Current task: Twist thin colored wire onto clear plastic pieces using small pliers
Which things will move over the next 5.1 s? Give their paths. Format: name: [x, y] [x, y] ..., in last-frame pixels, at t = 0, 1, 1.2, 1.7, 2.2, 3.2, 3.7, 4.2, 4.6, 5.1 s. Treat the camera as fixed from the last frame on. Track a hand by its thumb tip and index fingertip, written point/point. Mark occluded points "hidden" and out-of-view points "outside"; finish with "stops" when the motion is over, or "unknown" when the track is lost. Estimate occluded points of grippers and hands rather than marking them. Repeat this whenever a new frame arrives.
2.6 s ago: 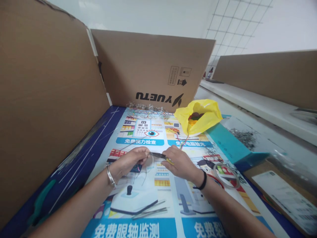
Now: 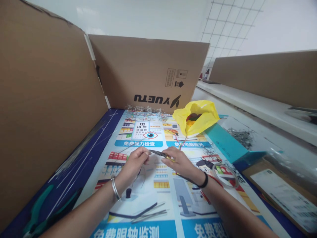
small yellow-handled pliers: [165, 156] [167, 158] [167, 158] [166, 159] [166, 156] [166, 150] [159, 156] [165, 153] stops
clear plastic piece with thin wire: [150, 153] [152, 156] [151, 157] [151, 157] [151, 156] [142, 154] [147, 159] [150, 158] stops
left hand: [149, 154]/[148, 158] [151, 158]/[149, 160] [152, 158]/[147, 162] [151, 157]/[149, 160] [150, 156]/[148, 159] [144, 150]/[142, 152] [148, 153]/[146, 156] [150, 155]/[149, 156] stops
right hand: [162, 159]/[161, 158] [164, 162]/[161, 160] [163, 164]/[161, 158] [163, 162]/[163, 161] [164, 159]/[161, 161] [155, 162]/[163, 150] [150, 169]/[155, 154] [156, 168]/[160, 150] [158, 163]/[158, 157] [159, 162]/[158, 156]

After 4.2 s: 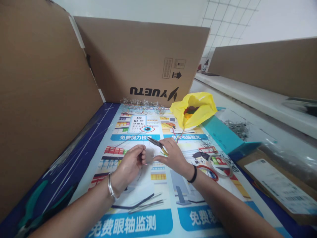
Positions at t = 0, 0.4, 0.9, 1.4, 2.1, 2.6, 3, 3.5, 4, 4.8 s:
clear plastic piece with thin wire: [147, 151] [148, 152] [148, 150] [147, 151] [149, 151] [151, 150] [151, 152] [153, 153] [153, 155] [146, 148]
left hand: [146, 148]/[146, 149] [145, 148]/[145, 149] [145, 147]/[145, 148] [145, 147]/[145, 148] [146, 147]/[146, 149] [149, 147]/[148, 150] [152, 149]/[150, 154] [153, 152]/[150, 156] [154, 153]/[151, 158] [146, 145]/[144, 149]
right hand: [153, 161]/[157, 143] [155, 156]/[155, 150] [156, 155]/[155, 149] [154, 159]/[154, 148] [156, 154]/[155, 148] [159, 153]/[156, 150] [158, 159]/[155, 153] [161, 155]/[159, 149] [160, 158]/[157, 150] [158, 152]/[158, 148]

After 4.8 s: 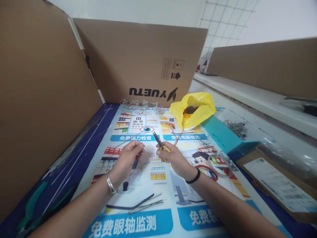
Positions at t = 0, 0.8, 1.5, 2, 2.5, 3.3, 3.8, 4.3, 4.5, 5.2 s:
small yellow-handled pliers: [162, 145] [164, 143] [167, 141] [167, 141] [166, 141] [167, 142] [166, 142] [163, 146] [162, 147] [164, 146]
clear plastic piece with thin wire: [146, 148] [152, 151] [157, 154] [156, 155] [153, 152] [151, 150] [151, 150] [149, 149] [150, 150] [144, 143]
left hand: [145, 145]/[144, 149] [149, 148]/[149, 151] [159, 159]/[156, 154] [156, 157]/[153, 154] [153, 152]/[150, 151] [152, 152]/[148, 150] [149, 149]/[147, 147] [147, 147]/[146, 145] [148, 147]/[146, 146] [143, 142]/[141, 140]
right hand: [157, 152]/[157, 148] [160, 150]/[160, 145] [161, 146]/[162, 142] [161, 147]/[162, 142] [162, 148]/[161, 143] [163, 149]/[162, 143] [162, 150]/[161, 144] [160, 152]/[158, 148] [158, 153]/[156, 149] [166, 144]/[161, 151]

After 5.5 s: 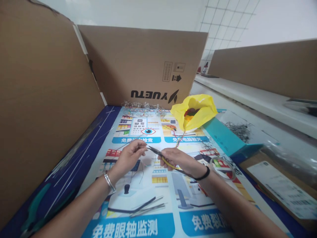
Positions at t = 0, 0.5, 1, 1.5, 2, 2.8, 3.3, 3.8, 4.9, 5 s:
clear plastic piece with thin wire: [147, 147] [149, 149] [150, 151] [149, 153] [150, 155] [149, 156] [149, 153] [148, 154] [146, 154] [144, 153]
left hand: [145, 149]/[146, 147] [149, 150]/[147, 148] [149, 152]/[148, 150] [150, 153]/[147, 152] [151, 156]/[151, 158] [151, 156]/[151, 160] [149, 152]/[148, 156] [147, 152]/[148, 157] [145, 153]/[144, 158] [144, 152]/[142, 156]
right hand: [162, 152]/[160, 161] [160, 153]/[162, 161] [160, 156]/[162, 162] [159, 159]/[158, 161] [159, 159]/[158, 160] [160, 160]/[159, 158] [162, 156]/[162, 158] [162, 161]/[165, 158] [159, 162]/[163, 160] [161, 159]/[164, 158]

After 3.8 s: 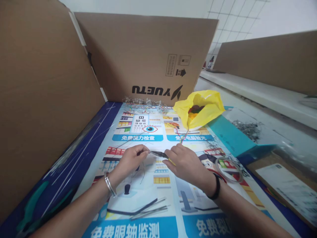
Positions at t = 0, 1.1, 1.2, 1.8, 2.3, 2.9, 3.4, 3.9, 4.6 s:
clear plastic piece with thin wire: [150, 153] [147, 153] [145, 152] [148, 152] [148, 152] [147, 153] [143, 151] [144, 147] [147, 148]
left hand: [148, 151]/[149, 156] [147, 152]/[145, 157] [145, 151]/[143, 155] [145, 152]/[145, 156] [145, 153]/[147, 157] [144, 152]/[143, 157] [143, 149]/[140, 153] [141, 149]/[143, 152] [143, 151]/[147, 152]
right hand: [164, 161]/[168, 157] [162, 162]/[165, 160] [163, 159]/[166, 157] [163, 160]/[167, 157] [163, 161]/[167, 159] [161, 162]/[165, 159] [162, 161]/[165, 156] [163, 160]/[165, 158] [162, 159]/[165, 170]

